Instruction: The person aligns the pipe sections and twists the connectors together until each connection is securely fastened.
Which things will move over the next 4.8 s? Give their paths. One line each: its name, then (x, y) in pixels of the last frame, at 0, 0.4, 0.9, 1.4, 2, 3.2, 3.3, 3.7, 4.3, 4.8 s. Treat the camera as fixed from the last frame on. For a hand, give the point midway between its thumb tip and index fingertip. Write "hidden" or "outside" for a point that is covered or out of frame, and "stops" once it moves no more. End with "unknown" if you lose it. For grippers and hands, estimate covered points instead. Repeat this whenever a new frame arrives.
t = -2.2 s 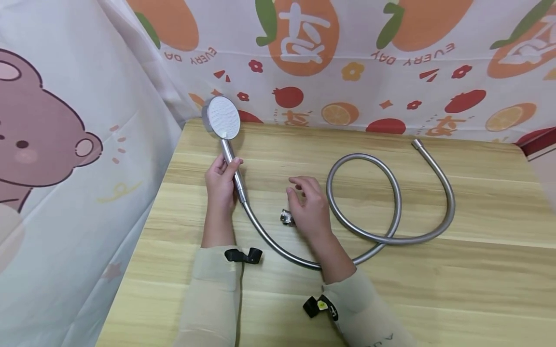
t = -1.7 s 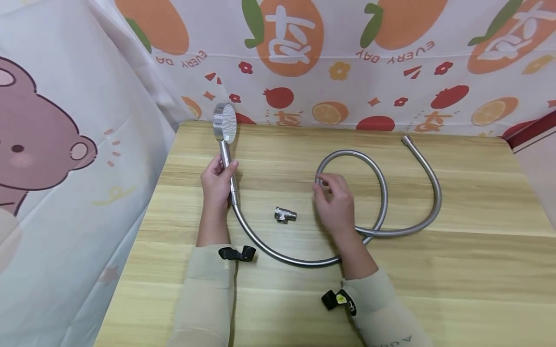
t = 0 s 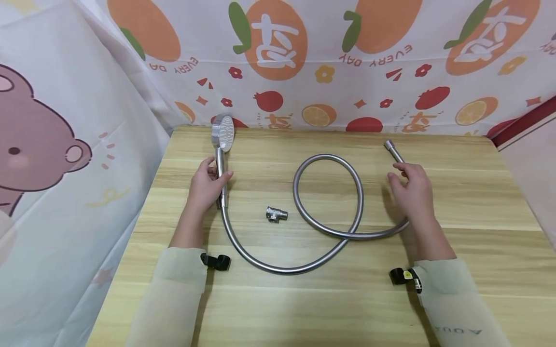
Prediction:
flexible metal shower hose: (348, 236) (348, 236) (349, 236) (349, 236) (349, 237) (349, 238) (349, 238) (349, 238) (345, 254) (345, 254)
small chrome valve connector: (276, 214) (276, 214) (276, 214) (276, 214) (276, 214) (276, 214) (276, 213) (271, 203) (268, 181) (280, 165)
left hand: (206, 163) (204, 164) (201, 169) (207, 168) (255, 192) (266, 218) (265, 216) (265, 206) (258, 178) (267, 163)
right hand: (379, 168) (382, 164) (382, 159) (382, 159) (378, 154) (386, 149) (386, 148) (382, 133) (362, 134) (360, 136)

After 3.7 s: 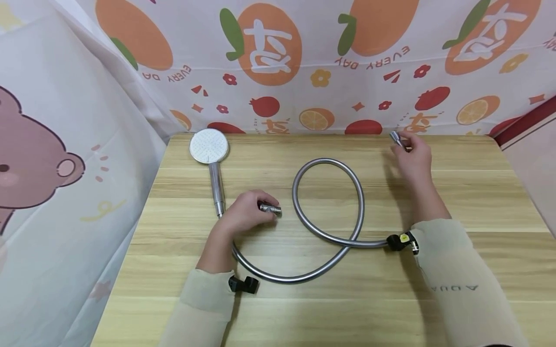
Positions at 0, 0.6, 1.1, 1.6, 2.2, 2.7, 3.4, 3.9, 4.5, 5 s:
flexible metal shower hose: (350, 244) (346, 262) (346, 261) (339, 264) (328, 267) (323, 270) stops
small chrome valve connector: (270, 209) (267, 187) (278, 170) (282, 167) (286, 168) (288, 169) (292, 172) stops
left hand: (263, 213) (256, 185) (264, 170) (266, 164) (270, 164) (272, 165) (278, 169) (279, 171) stops
right hand: (381, 136) (361, 138) (359, 140) (336, 153) (308, 170) (294, 174) stops

